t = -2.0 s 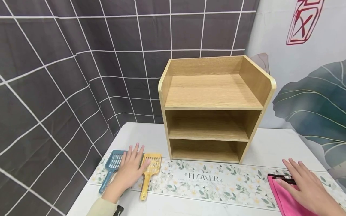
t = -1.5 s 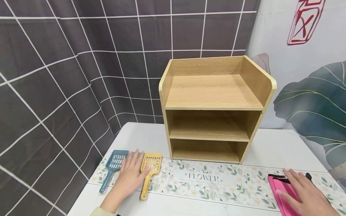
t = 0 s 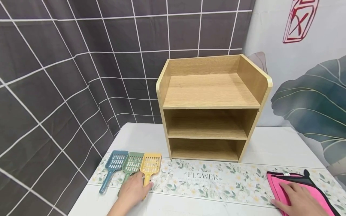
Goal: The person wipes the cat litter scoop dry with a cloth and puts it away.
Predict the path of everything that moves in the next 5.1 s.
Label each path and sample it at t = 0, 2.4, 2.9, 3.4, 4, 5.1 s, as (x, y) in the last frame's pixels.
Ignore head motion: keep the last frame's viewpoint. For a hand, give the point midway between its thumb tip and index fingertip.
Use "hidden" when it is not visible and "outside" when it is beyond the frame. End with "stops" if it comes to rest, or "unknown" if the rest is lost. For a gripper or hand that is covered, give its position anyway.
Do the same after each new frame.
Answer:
yellow litter scoop: (149, 169) (157, 170) (165, 173) (175, 176) (191, 175) (187, 175)
pink cloth with black trim: (295, 191) (296, 183) (281, 182) (267, 178) (248, 165) (217, 161)
left hand: (149, 183) (150, 175) (158, 179) (168, 180) (184, 178) (195, 175)
right hand: (281, 198) (314, 180) (298, 173) (279, 166) (259, 160) (207, 179)

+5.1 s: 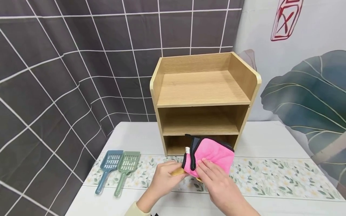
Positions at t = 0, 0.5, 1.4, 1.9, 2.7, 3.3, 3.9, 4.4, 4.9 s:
yellow litter scoop: (183, 172) (186, 168) (189, 159) (187, 168) (193, 164) (192, 153) (190, 154) (195, 163) (195, 163)
pink cloth with black trim: (211, 157) (212, 156) (237, 164) (213, 155) (214, 153) (234, 172) (238, 172) (237, 160) (220, 148)
left hand: (191, 171) (189, 169) (180, 164) (193, 169) (191, 167) (180, 158) (181, 160) (185, 167) (193, 167)
right hand: (203, 174) (210, 174) (251, 154) (204, 170) (221, 171) (243, 156) (250, 157) (255, 150) (226, 164)

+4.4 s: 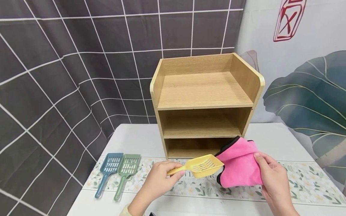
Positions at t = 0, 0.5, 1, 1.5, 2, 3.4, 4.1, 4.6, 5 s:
yellow litter scoop: (197, 167) (197, 167) (184, 171) (200, 170) (203, 170) (206, 172) (202, 180) (207, 171) (203, 164)
pink cloth with black trim: (240, 163) (222, 152) (218, 160) (225, 157) (224, 156) hidden (218, 163) (223, 158) (240, 174)
left hand: (187, 170) (194, 171) (193, 171) (195, 173) (197, 176) (200, 178) (198, 180) (199, 176) (193, 170)
right hand: (258, 153) (228, 168) (214, 175) (229, 169) (238, 164) unknown

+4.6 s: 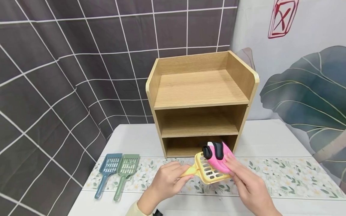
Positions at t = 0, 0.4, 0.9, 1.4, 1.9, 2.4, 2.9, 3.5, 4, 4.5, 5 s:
yellow litter scoop: (204, 169) (200, 162) (200, 172) (200, 170) (202, 164) (201, 162) (186, 151) (182, 145) (173, 134) (174, 120) (169, 106)
pink cloth with black trim: (220, 156) (237, 171) (215, 155) (214, 154) (222, 156) (234, 169) (237, 166) (248, 164) (254, 163) (257, 162) (252, 162)
left hand: (196, 174) (190, 169) (198, 173) (196, 171) (194, 171) (191, 169) (175, 161) (165, 156) (154, 147) (152, 136) (153, 121)
right hand: (230, 168) (249, 158) (222, 170) (221, 167) (231, 160) (242, 156) (253, 156) (264, 157) (271, 156) (274, 155) (269, 155)

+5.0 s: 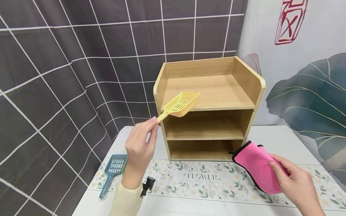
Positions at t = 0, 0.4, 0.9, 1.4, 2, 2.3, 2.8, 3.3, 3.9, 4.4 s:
yellow litter scoop: (175, 108) (175, 104) (174, 102) (175, 101) (176, 100) (176, 98) (174, 94) (174, 91) stops
pink cloth with black trim: (258, 167) (250, 169) (241, 170) (234, 170) (222, 171) (215, 172) (210, 171) (207, 173) (203, 173) (196, 171)
left hand: (159, 123) (164, 118) (168, 114) (174, 114) (173, 120) (175, 116) (174, 110) (174, 105) (176, 107) (155, 129)
right hand: (275, 160) (265, 161) (253, 162) (245, 162) (232, 164) (225, 164) (218, 164) (214, 165) (210, 165) (203, 162)

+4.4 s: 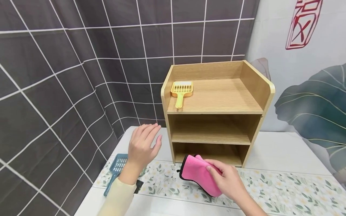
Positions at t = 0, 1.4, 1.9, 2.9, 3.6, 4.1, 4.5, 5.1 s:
pink cloth with black trim: (201, 174) (183, 169) (175, 168) (164, 164) (163, 158) (155, 157) (159, 168) (173, 164)
green litter scoop: (135, 166) (135, 166) (135, 166) (134, 168) (138, 171) (147, 179) (136, 184) (140, 182)
left hand: (161, 130) (132, 175) (129, 182) (128, 186) (131, 182) (141, 188) (144, 185) (154, 183)
right hand: (208, 166) (190, 160) (181, 156) (169, 153) (169, 150) (162, 158) (154, 179) (166, 182)

